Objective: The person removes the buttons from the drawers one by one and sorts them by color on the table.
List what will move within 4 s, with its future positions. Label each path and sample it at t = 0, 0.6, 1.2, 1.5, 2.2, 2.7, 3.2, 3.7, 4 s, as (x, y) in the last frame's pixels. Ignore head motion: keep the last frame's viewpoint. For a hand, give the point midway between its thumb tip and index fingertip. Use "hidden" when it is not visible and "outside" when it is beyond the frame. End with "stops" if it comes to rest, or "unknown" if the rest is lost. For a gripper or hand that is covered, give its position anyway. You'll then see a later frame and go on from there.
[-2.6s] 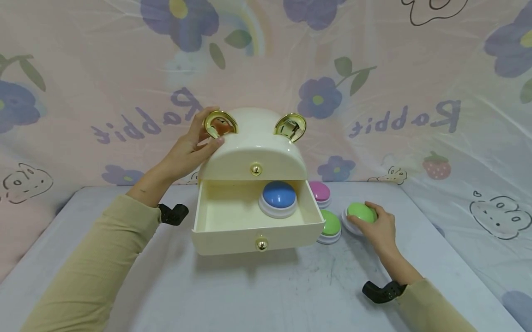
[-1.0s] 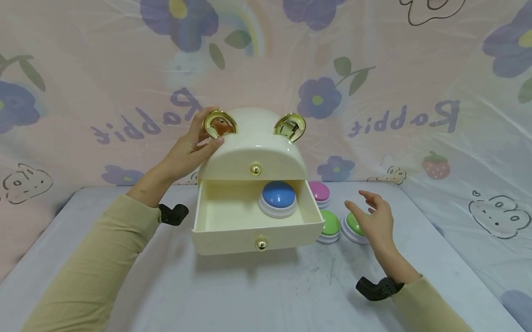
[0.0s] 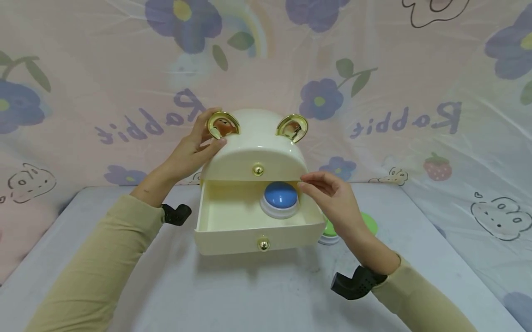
blue button: (280, 198) (280, 198) (275, 200) (271, 208) (270, 209) (283, 195) (299, 189) (325, 193) (344, 198)
right hand: (304, 182) (276, 197) (270, 200) (270, 208) (268, 208) (282, 189) (299, 183) (327, 186) (346, 191)

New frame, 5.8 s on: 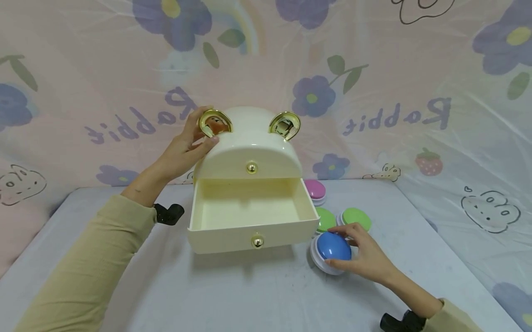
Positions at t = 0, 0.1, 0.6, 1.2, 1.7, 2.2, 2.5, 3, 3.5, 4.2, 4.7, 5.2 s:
cream rectangular drawer with gold knob: (254, 227) (254, 227) (254, 227) (254, 227) (254, 227) (254, 227) (254, 227) (255, 228) (254, 228) (253, 221) (251, 202) (248, 196)
right hand: (330, 248) (330, 251) (331, 256) (332, 231) (323, 227) (301, 231) (284, 236) (262, 247) (260, 247) (257, 237) (254, 215) (253, 203)

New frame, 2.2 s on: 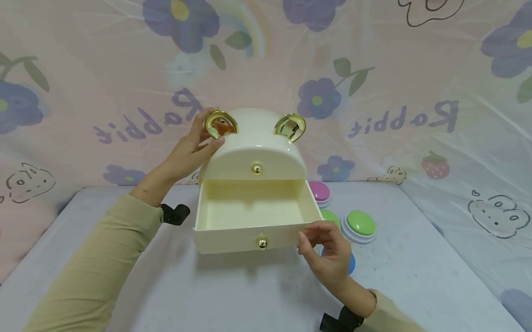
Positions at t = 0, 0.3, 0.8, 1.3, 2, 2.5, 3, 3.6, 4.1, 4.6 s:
cream rectangular drawer with gold knob: (258, 228) (258, 228) (259, 229) (259, 229) (258, 222) (255, 203) (253, 196) (252, 192) stops
right hand: (306, 233) (289, 237) (267, 248) (264, 248) (261, 238) (258, 216) (258, 204) (256, 198) (258, 201) (256, 213)

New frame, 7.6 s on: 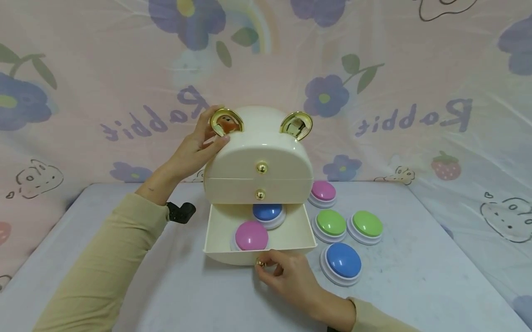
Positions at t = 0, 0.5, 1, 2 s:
right hand: (260, 269) (263, 250) (250, 232) (249, 238)

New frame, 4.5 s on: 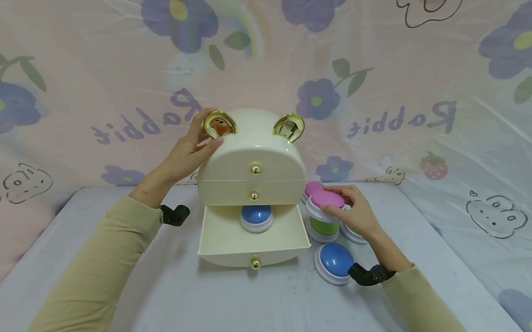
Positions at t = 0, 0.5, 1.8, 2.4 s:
pink button: (326, 203) (336, 196) (347, 192) (345, 195)
right hand: (327, 198) (338, 190) (353, 188) (351, 192)

